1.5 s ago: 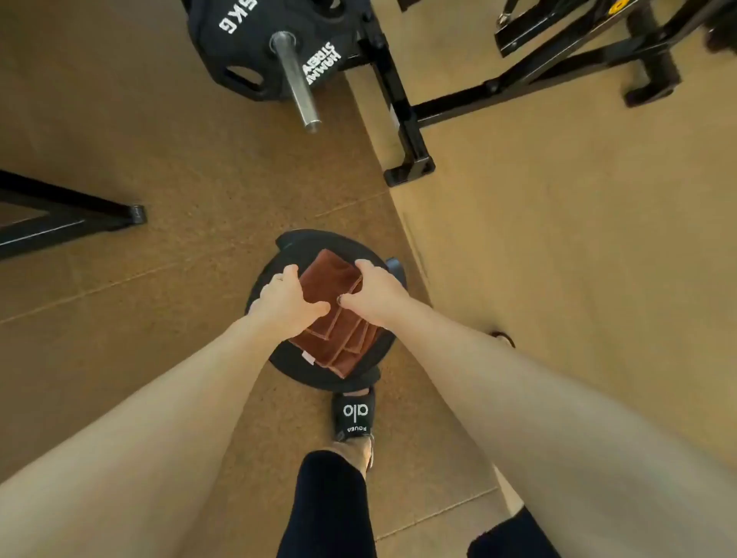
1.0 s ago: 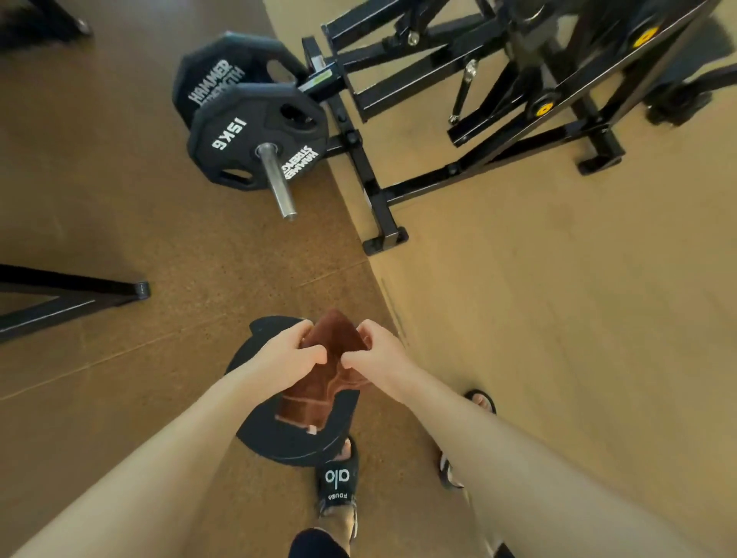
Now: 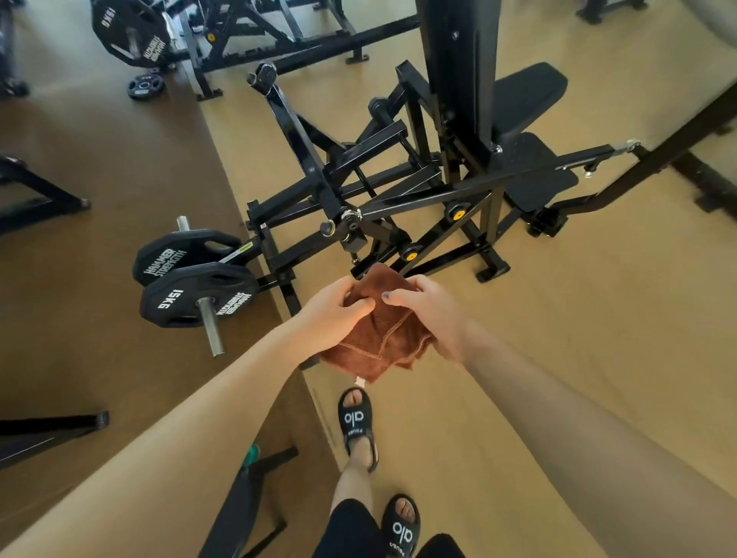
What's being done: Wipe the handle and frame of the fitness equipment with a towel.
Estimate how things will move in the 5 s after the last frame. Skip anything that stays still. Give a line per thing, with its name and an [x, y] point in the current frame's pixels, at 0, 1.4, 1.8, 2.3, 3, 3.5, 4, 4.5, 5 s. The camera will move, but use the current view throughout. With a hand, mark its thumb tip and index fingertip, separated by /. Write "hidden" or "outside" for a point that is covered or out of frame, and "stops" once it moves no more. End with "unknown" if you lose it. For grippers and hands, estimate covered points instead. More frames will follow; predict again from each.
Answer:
brown towel: [378, 326] [403, 204] [402, 203] [428, 194] [455, 186] [402, 207] [501, 174] [510, 173] [526, 170]
left hand: [374, 294]/[372, 296] [339, 196]/[346, 211] [339, 196]/[346, 211] [337, 198]/[344, 211] [337, 200]/[345, 212] [338, 200]/[344, 214] [423, 165]/[422, 185] stops
right hand: [382, 293]/[389, 292] [371, 225]/[364, 202] [364, 217]/[360, 204] [393, 216]/[386, 200] [425, 215]/[423, 196] [371, 222]/[361, 203] [466, 200]/[462, 181] [481, 193]/[472, 177] [491, 191]/[482, 171]

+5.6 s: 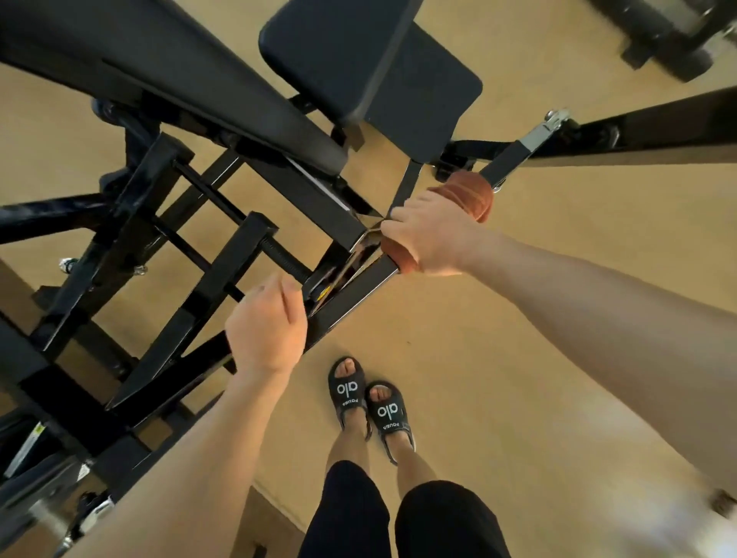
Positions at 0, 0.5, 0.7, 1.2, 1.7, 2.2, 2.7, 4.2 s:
brown towel: [449, 211] [438, 218] [490, 177] [461, 204] [538, 137] [530, 146] [474, 192] [356, 293]
left hand: [281, 275]/[290, 308] [362, 232]/[362, 251] [356, 226]/[360, 259] [363, 228]/[364, 260] [360, 227]/[364, 263] [360, 228]/[363, 262] [359, 229]/[362, 261] [256, 307]/[269, 331]
right hand: [404, 267]/[381, 231] [382, 273]/[371, 246] [445, 233]/[431, 204] [410, 258]/[389, 228] [488, 190]/[480, 159] [484, 199]/[471, 166] [424, 251]/[400, 214] [299, 358]/[279, 324]

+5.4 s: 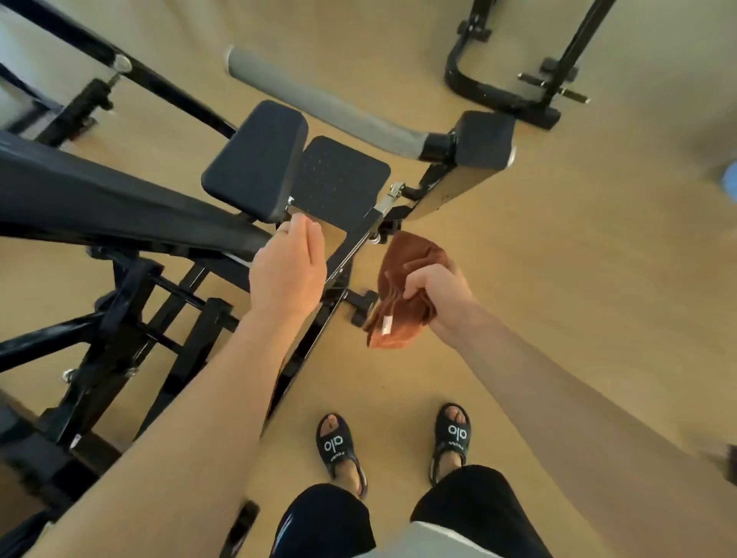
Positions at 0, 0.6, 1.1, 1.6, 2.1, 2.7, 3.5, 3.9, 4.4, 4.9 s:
brown towel: [403, 288] [574, 159] [528, 149] [539, 151] [472, 180] [476, 171] [454, 188] [483, 162] [468, 179] [460, 177]
left hand: [313, 222]/[309, 235] [543, 57]/[517, 75] [481, 43]/[481, 77] [451, 64]/[463, 96] [453, 68]/[466, 97] [450, 75]/[472, 86] [446, 81]/[469, 89] [448, 74]/[470, 87] [449, 73]/[468, 92] [449, 76]/[469, 94]
right hand: [406, 299]/[404, 266] [569, 190]/[569, 136] [511, 160]/[497, 112] [527, 111]/[454, 132] [434, 157]/[429, 167] [437, 138]/[426, 168] [426, 194]/[419, 184] [436, 137]/[444, 139] [431, 146]/[417, 169] [432, 146]/[426, 157]

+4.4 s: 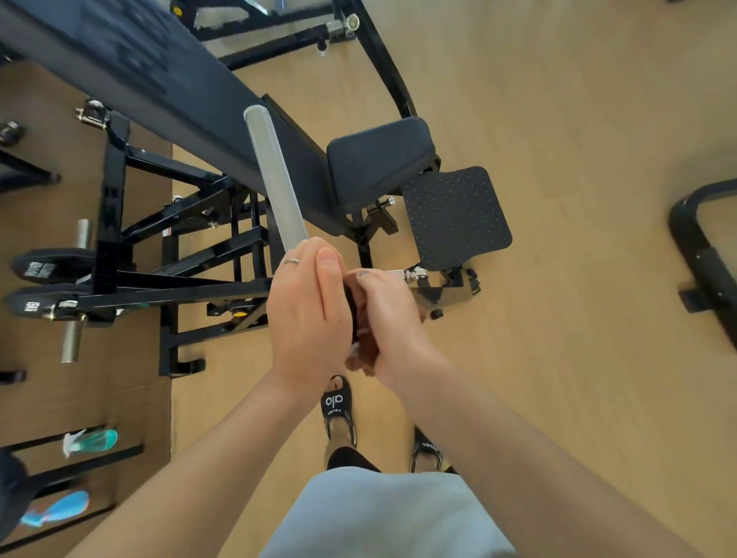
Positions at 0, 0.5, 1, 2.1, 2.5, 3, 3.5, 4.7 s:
brown towel: [363, 327] [395, 317] [359, 327] [374, 311] [376, 312] [414, 300] [379, 306] [426, 299]
left hand: [322, 249]/[342, 273] [321, 251]/[343, 274] [320, 249]/[343, 272] [320, 256]/[340, 275] [323, 256]/[343, 275] [319, 256]/[340, 280] [328, 255]/[344, 274] [421, 291]/[410, 278]
right hand: [350, 278]/[337, 282] [392, 275]/[390, 278] [358, 284]/[349, 274] [377, 278]/[392, 277] [375, 279]/[391, 284] [407, 277]/[420, 285] [377, 271]/[382, 273] [434, 280]/[423, 281]

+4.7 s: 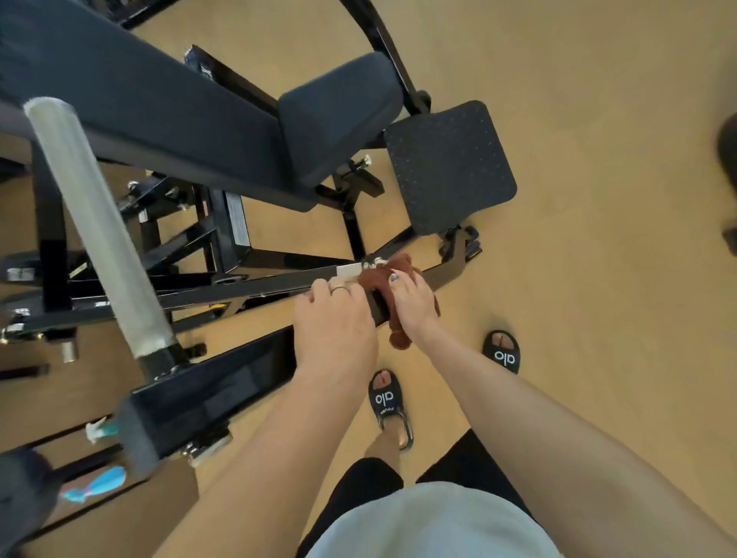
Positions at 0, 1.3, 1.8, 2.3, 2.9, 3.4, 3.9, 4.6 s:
brown towel: [389, 297] [412, 286] [438, 272] [453, 258] [457, 261] [453, 243] [458, 258] [457, 252]
left hand: [357, 311]/[345, 292] [371, 298]/[366, 283] [423, 286]/[413, 268] [443, 269]/[436, 263] [456, 255]/[449, 266] [460, 250]/[445, 263] stops
right hand: [395, 275]/[385, 274] [415, 264]/[416, 261] [441, 256]/[443, 257] [449, 246]/[449, 242] [449, 248]/[448, 252] [448, 228]/[448, 229] [449, 248]/[449, 245] [447, 241]/[449, 240]

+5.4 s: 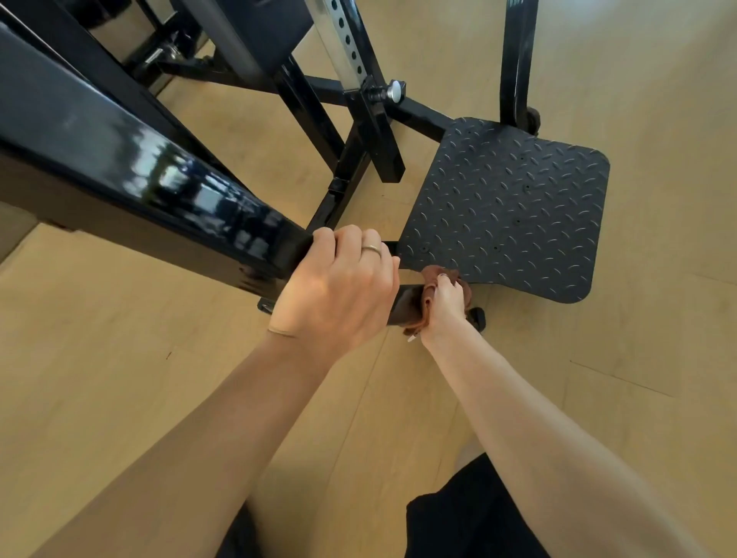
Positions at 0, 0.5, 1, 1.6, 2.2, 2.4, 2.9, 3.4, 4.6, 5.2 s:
brown towel: [433, 299] [407, 315] [373, 337] [260, 308] [331, 275] [343, 252] [349, 251] [361, 250] [318, 247] [299, 231]
left hand: [404, 260]/[361, 271] [366, 336]/[366, 331] [299, 306]/[309, 306] [253, 291]/[270, 297] [247, 300]/[247, 274] [220, 263]/[206, 238] [229, 212]/[204, 196] [248, 205]/[232, 185] [256, 208]/[252, 209] [247, 207]/[258, 199]

